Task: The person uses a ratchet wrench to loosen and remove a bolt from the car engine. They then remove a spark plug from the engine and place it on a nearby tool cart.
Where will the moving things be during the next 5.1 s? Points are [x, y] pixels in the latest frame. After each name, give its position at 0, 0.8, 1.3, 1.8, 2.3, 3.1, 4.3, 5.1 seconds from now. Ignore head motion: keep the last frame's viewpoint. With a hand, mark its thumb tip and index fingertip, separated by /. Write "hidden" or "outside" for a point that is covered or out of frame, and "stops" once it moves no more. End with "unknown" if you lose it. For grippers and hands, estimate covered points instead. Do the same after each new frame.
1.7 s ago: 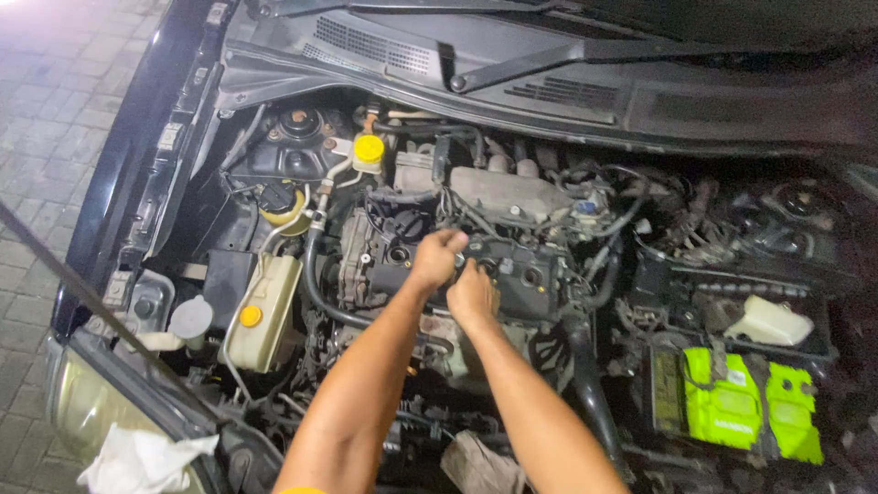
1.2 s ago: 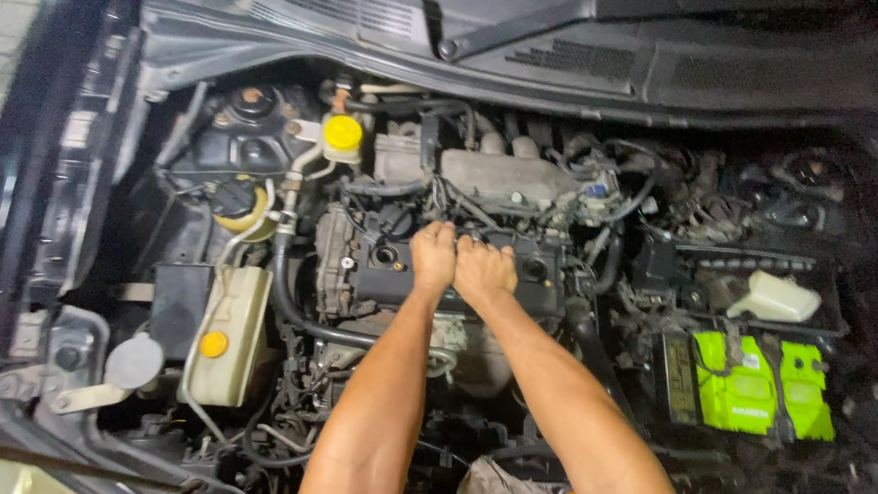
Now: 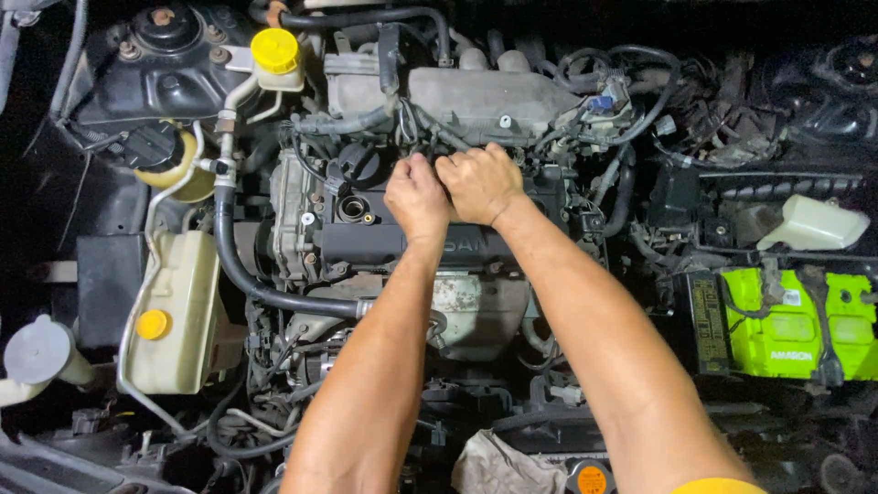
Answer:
silver ratchet wrench: hidden [442, 184] [428, 209] [437, 182] [430, 206] [449, 186] [416, 193] [435, 221]
left hand: [415, 155]/[423, 170] [425, 162]/[431, 177] [433, 178]/[432, 196] [422, 169]/[426, 178] [425, 179]/[430, 193] [430, 198]/[422, 203] [420, 216]/[409, 209] [419, 212]/[410, 208]
right hand: [444, 181]/[446, 172] [450, 197]/[455, 195] [410, 245]/[435, 207] [450, 194]/[450, 172] [417, 231]/[428, 224] [451, 211]/[462, 211] [427, 213]/[405, 192] [399, 215]/[419, 199]

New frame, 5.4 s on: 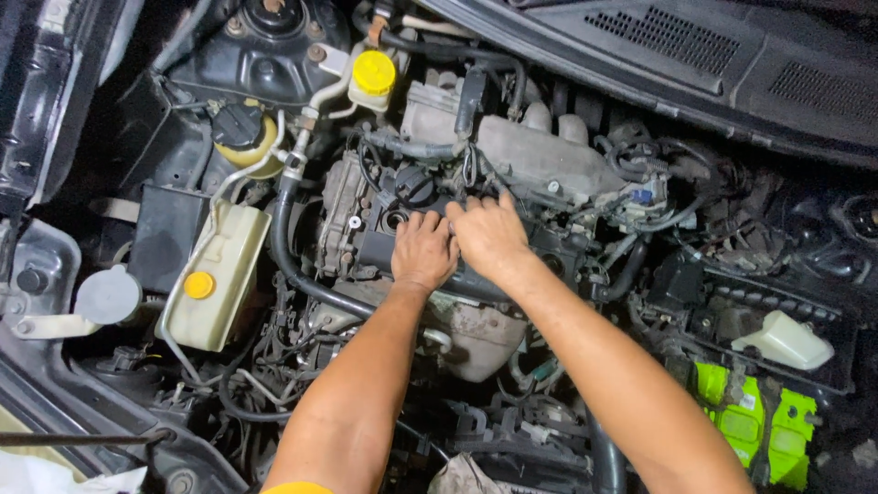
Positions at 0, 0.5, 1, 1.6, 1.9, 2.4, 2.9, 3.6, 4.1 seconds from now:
silver ratchet wrench: [454, 220] [457, 225] [453, 224] [453, 224] [465, 262] [454, 226] [453, 226] [464, 268] [452, 228]
right hand: [460, 238]/[457, 220] [454, 244]/[468, 208] [452, 245]/[465, 215] [454, 241]/[457, 223] [441, 249]/[455, 239] [453, 244]/[458, 223] [458, 241]/[452, 219] [444, 244]/[463, 234] [453, 244]/[454, 222]

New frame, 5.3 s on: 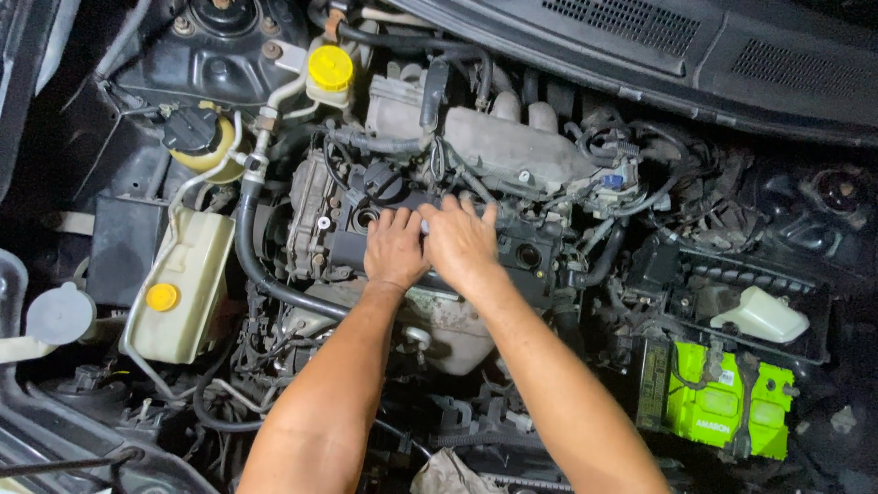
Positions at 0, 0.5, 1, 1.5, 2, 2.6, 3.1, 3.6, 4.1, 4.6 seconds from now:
silver ratchet wrench: [424, 225] [422, 220] [421, 220] [428, 262] [423, 224] [420, 215] [429, 264] [455, 248] [478, 223] [426, 215]
right hand: [428, 242]/[424, 222] [427, 236]/[417, 205] [417, 234]/[426, 221] [406, 230]/[428, 225] [412, 228]/[435, 220] [414, 223]/[425, 203] [413, 220]/[431, 219] [412, 231]/[426, 221] [417, 236]/[418, 222] [423, 233]/[439, 199]

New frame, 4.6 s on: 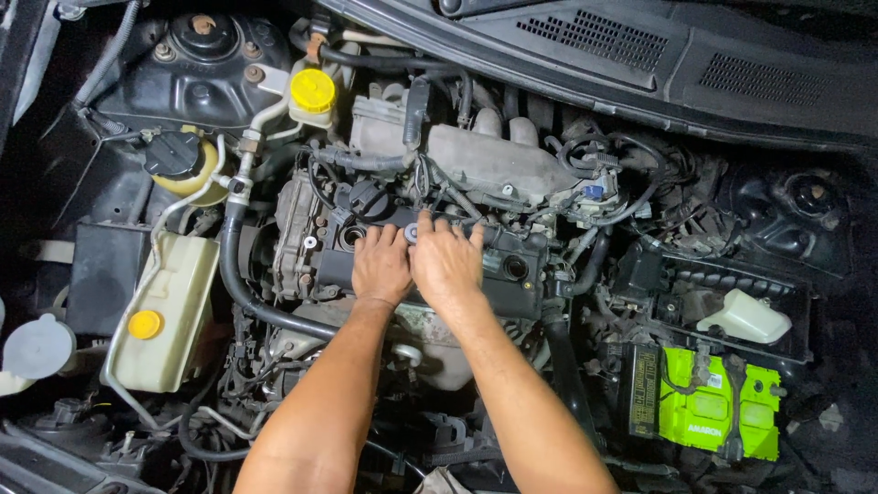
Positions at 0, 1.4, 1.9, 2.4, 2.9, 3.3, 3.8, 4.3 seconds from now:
silver ratchet wrench: [413, 233] [405, 281] [409, 237] [444, 264] [466, 259] [450, 265] [408, 234] [456, 267]
right hand: [410, 251]/[426, 217] [393, 248]/[426, 247] [415, 243]/[421, 238] [420, 240]/[425, 228] [422, 238]/[421, 222] [413, 239]/[421, 231] [402, 245]/[419, 236] [408, 238]/[417, 235]

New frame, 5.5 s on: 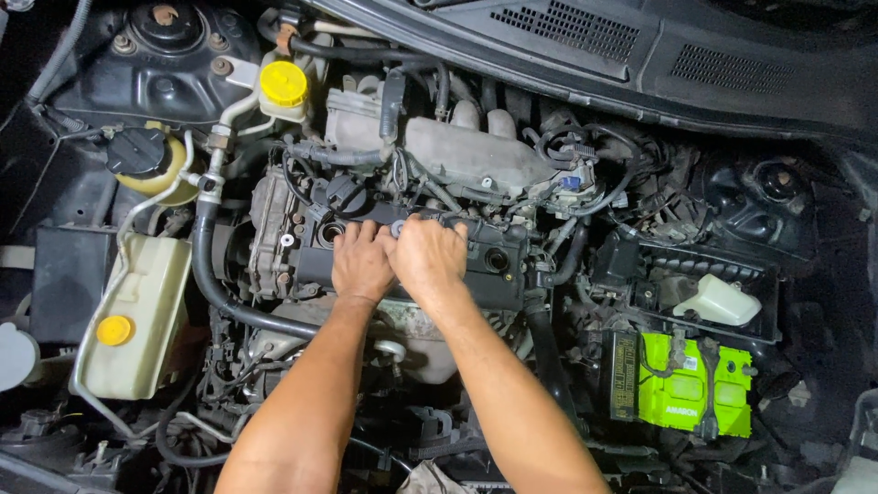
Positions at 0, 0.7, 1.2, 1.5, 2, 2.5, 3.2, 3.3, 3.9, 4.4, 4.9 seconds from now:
silver ratchet wrench: [399, 229] [441, 248] [460, 259] [440, 242] [408, 215] [402, 276] [390, 239] [391, 233] [401, 228] [413, 269] [400, 230]
right hand: [380, 241]/[410, 237] [389, 241]/[402, 223] [390, 234]/[400, 222] [398, 229]/[403, 233] [392, 235]/[407, 234] [384, 238]/[409, 235] [395, 260]/[387, 223] [387, 248]/[396, 221] [386, 241]/[419, 236] [383, 235]/[415, 237] [387, 245]/[410, 236]

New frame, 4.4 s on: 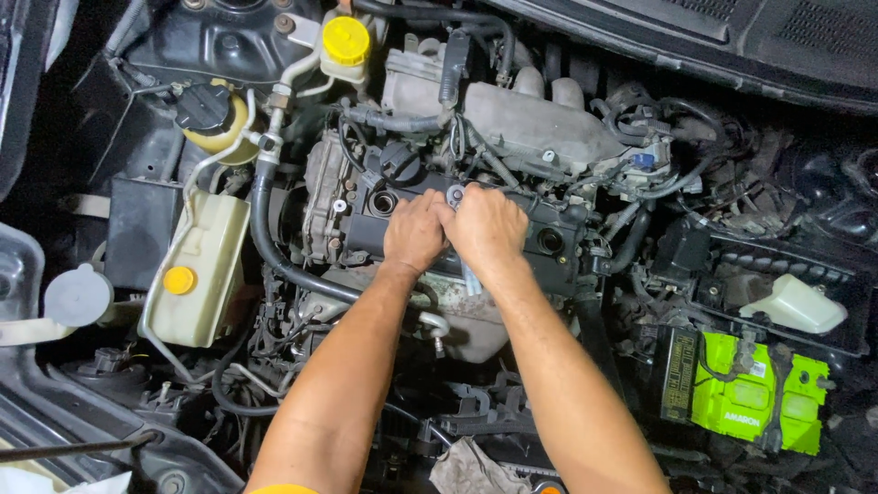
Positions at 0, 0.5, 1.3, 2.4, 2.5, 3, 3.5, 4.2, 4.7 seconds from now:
silver ratchet wrench: [464, 242] [453, 200] [446, 240] [448, 199] stops
right hand: [437, 203]/[469, 208] [440, 214]/[464, 206] [432, 210]/[461, 212] [443, 217]/[455, 194] [453, 219]/[447, 187] [448, 219]/[447, 184] [453, 219]/[457, 183] [450, 211]/[464, 205] [440, 215]/[463, 206]

